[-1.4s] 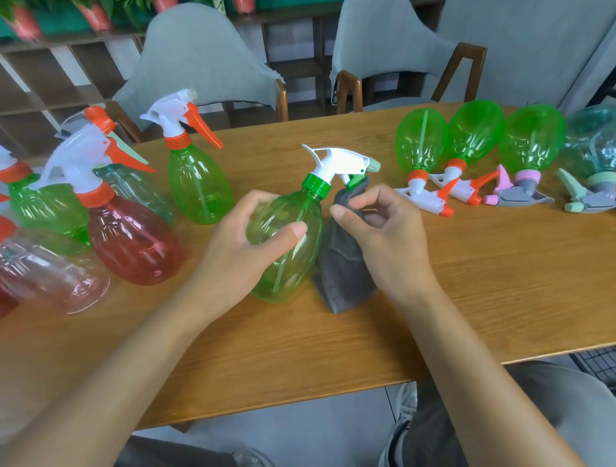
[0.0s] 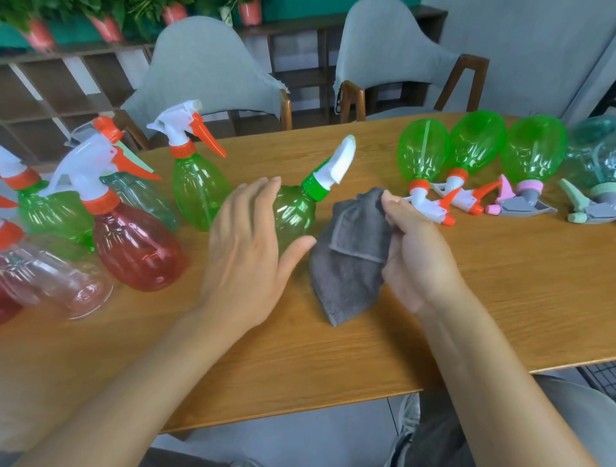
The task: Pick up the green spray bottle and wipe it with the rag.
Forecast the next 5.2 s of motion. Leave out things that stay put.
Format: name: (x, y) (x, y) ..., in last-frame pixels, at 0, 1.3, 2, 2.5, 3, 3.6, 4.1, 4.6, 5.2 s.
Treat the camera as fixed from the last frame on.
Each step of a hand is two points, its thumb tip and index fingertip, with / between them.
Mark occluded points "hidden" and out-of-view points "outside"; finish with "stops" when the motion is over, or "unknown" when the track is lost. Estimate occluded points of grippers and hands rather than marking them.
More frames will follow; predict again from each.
green spray bottle with green collar and trigger: (294, 212) (299, 229) (309, 248) (316, 251) (313, 246) (308, 237) (256, 220) (198, 228) (209, 224)
dark gray rag: (350, 255) (349, 265) (365, 262) (364, 267) (359, 264) (354, 264) (345, 270) (337, 272) (363, 271)
left hand: (312, 231)/(271, 183) (304, 265)/(296, 196) (304, 288)/(307, 214) (301, 289)/(308, 218) (300, 281)/(301, 212) (304, 268)/(296, 203) (282, 252)/(238, 191) (231, 243)/(166, 203) (291, 254)/(277, 221)
right hand: (378, 197)/(359, 201) (364, 210)/(348, 197) (389, 191)/(381, 187) (371, 195)/(393, 196) (363, 200)/(385, 212) (354, 222)/(370, 221) (340, 230)/(350, 231) (327, 241)/(337, 241) (363, 225)/(372, 227)

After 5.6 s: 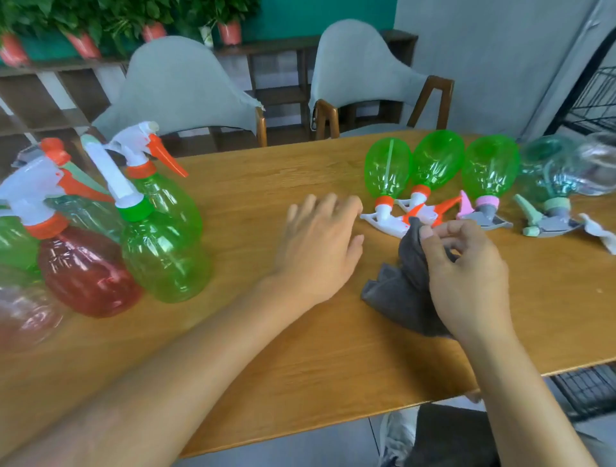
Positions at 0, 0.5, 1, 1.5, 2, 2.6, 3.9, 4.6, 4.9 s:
green spray bottle with orange collar and trigger: (388, 173) (386, 172) (345, 178) (316, 217) (320, 224) (316, 229) (317, 231) (324, 226) (324, 225)
dark gray rag: (406, 289) (409, 293) (402, 283) (390, 283) (372, 272) (340, 275) (346, 273) (351, 265) (342, 263)
left hand: (361, 228)/(357, 207) (382, 232)/(387, 214) (349, 211)/(334, 198) (336, 142)/(321, 154) (385, 153)/(350, 162) (374, 140)/(347, 166) (369, 147)/(357, 167) (354, 149)/(388, 146) (360, 145)/(386, 154)
right hand: (428, 226)/(430, 235) (400, 268)/(422, 226) (424, 237)/(422, 227) (392, 258)/(414, 226) (387, 224)/(385, 218) (351, 226)/(333, 220) (347, 250)/(354, 231) (369, 218)/(360, 201) (359, 220)/(351, 206)

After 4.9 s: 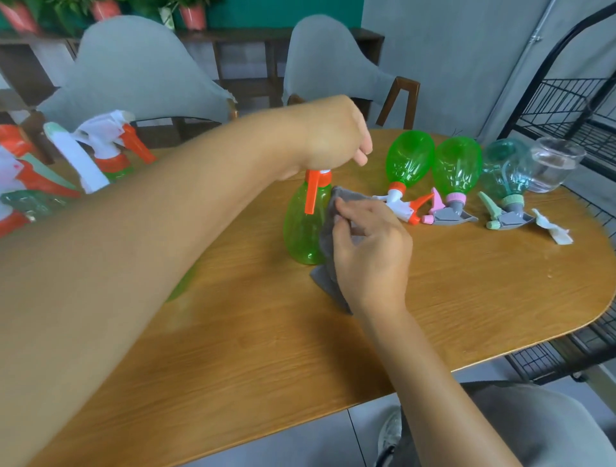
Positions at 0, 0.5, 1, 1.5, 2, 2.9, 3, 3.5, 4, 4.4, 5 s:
green spray bottle with orange collar and trigger: (309, 221) (305, 222) (315, 218) (301, 218) (293, 224) (301, 221) (302, 221) (301, 219) (295, 223) (293, 222) (300, 221)
dark gray rag: (329, 258) (330, 256) (329, 272) (336, 258) (318, 231) (320, 258) (319, 267) (328, 255) (317, 231) (319, 251) (325, 267)
left hand: (347, 143)/(371, 152) (358, 138)/(375, 153) (366, 151)/(383, 145) (328, 159)/(325, 155) (325, 155)/(301, 167) (352, 145)/(311, 175) (355, 142)/(304, 174) (343, 130)/(299, 155) (337, 132)/(300, 159) (320, 136)/(294, 151) (327, 134)/(319, 133)
right hand: (346, 216)/(337, 202) (339, 212)/(338, 203) (336, 255)/(345, 241) (352, 218)/(351, 206) (332, 218)/(323, 198) (325, 249)/(333, 233) (322, 260)/(333, 240) (346, 226)/(339, 212) (330, 223)/(324, 206) (331, 216)/(329, 208) (337, 259)/(335, 239)

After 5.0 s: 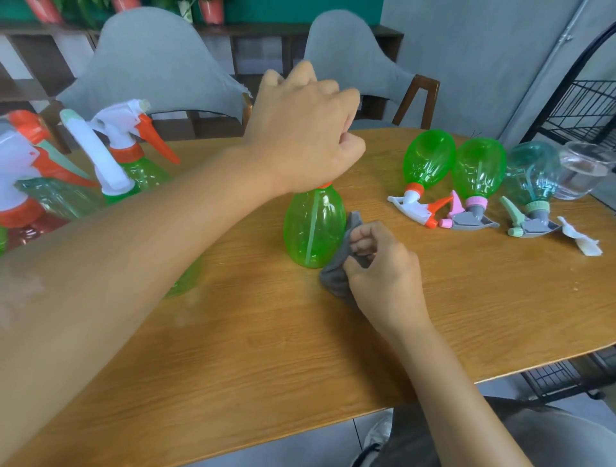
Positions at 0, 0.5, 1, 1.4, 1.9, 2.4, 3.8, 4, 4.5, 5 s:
green spray bottle with orange collar and trigger: (315, 220) (313, 229) (309, 227) (314, 224) (313, 224) (308, 226) (313, 226) (311, 229) (303, 232) (312, 227)
dark gray rag: (338, 268) (342, 254) (333, 239) (336, 261) (340, 264) (334, 235) (341, 257) (340, 250) (328, 236) (335, 269)
left hand: (348, 130)/(339, 129) (341, 138)/(344, 156) (338, 129)/(370, 135) (328, 133)/(371, 137) (326, 139)/(371, 121) (330, 132)/(359, 113) (366, 127)/(365, 123) (370, 127)/(368, 127) (366, 128)/(366, 130) (381, 124)/(361, 131)
right hand: (350, 260)/(350, 240) (357, 217)/(351, 202) (348, 223)/(342, 212) (348, 251)/(350, 231) (356, 248)/(362, 233) (347, 223)/(349, 208) (361, 231)/(368, 214) (357, 212)/(352, 195) (344, 225)/(338, 213) (345, 246)/(348, 237)

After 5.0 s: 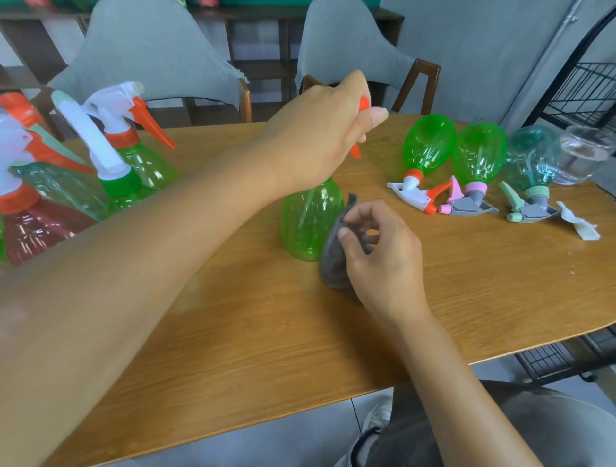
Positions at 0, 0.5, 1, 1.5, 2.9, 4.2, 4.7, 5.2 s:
green spray bottle with orange collar and trigger: (311, 212) (311, 210) (305, 213) (307, 210) (309, 210) (320, 225) (319, 229) (326, 256)
dark gray rag: (334, 254) (335, 251) (330, 214) (330, 240) (344, 240) (350, 254) (351, 263) (354, 255)
left hand: (381, 105)/(360, 114) (396, 107)/(349, 136) (392, 103)/(355, 144) (389, 114)/(355, 151) (333, 227)/(305, 204) (348, 276)/(303, 198) (332, 270)/(314, 198) (326, 293)/(322, 219)
right hand: (344, 231)/(346, 222) (351, 224)/(354, 218) (343, 207)/(335, 195) (342, 216)/(342, 208) (366, 204)/(359, 199) (364, 217)/(359, 213) (359, 218)/(358, 222) (363, 206)/(355, 206)

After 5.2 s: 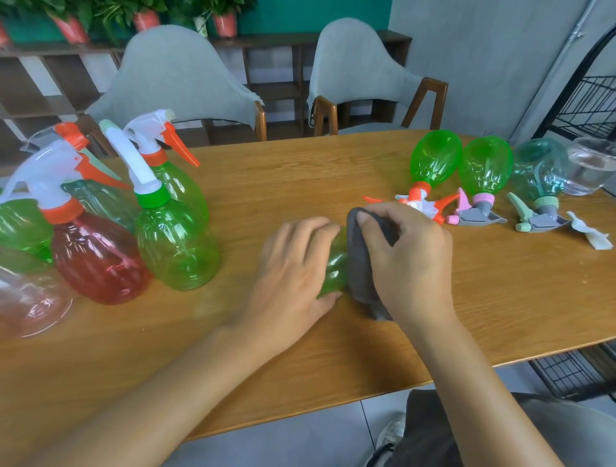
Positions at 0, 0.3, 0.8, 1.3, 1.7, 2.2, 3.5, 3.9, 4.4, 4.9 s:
green spray bottle with orange collar and trigger: (336, 264) (329, 242) (313, 203) (343, 199) (375, 216) (350, 203) (347, 193) (344, 196) (328, 197) (322, 231)
dark gray rag: (362, 262) (382, 262) (378, 256) (387, 248) (382, 308) (372, 299) (384, 290) (389, 290) (394, 291) (387, 285)
left hand: (336, 299)/(332, 229) (333, 285)/(312, 217) (344, 218)/(295, 197) (389, 221)/(355, 198) (402, 241)/(364, 201) (389, 218)/(340, 205) (382, 177)/(342, 183) (375, 182)/(349, 181) (369, 201)/(324, 172) (353, 257)/(322, 207)
right hand: (369, 216)/(362, 216) (419, 208)/(416, 210) (418, 217)/(404, 222) (421, 227)/(411, 206) (436, 214)/(394, 217) (425, 222)/(385, 208) (422, 216)/(411, 232) (415, 223)/(416, 242) (425, 225)/(444, 252) (395, 224)/(398, 222)

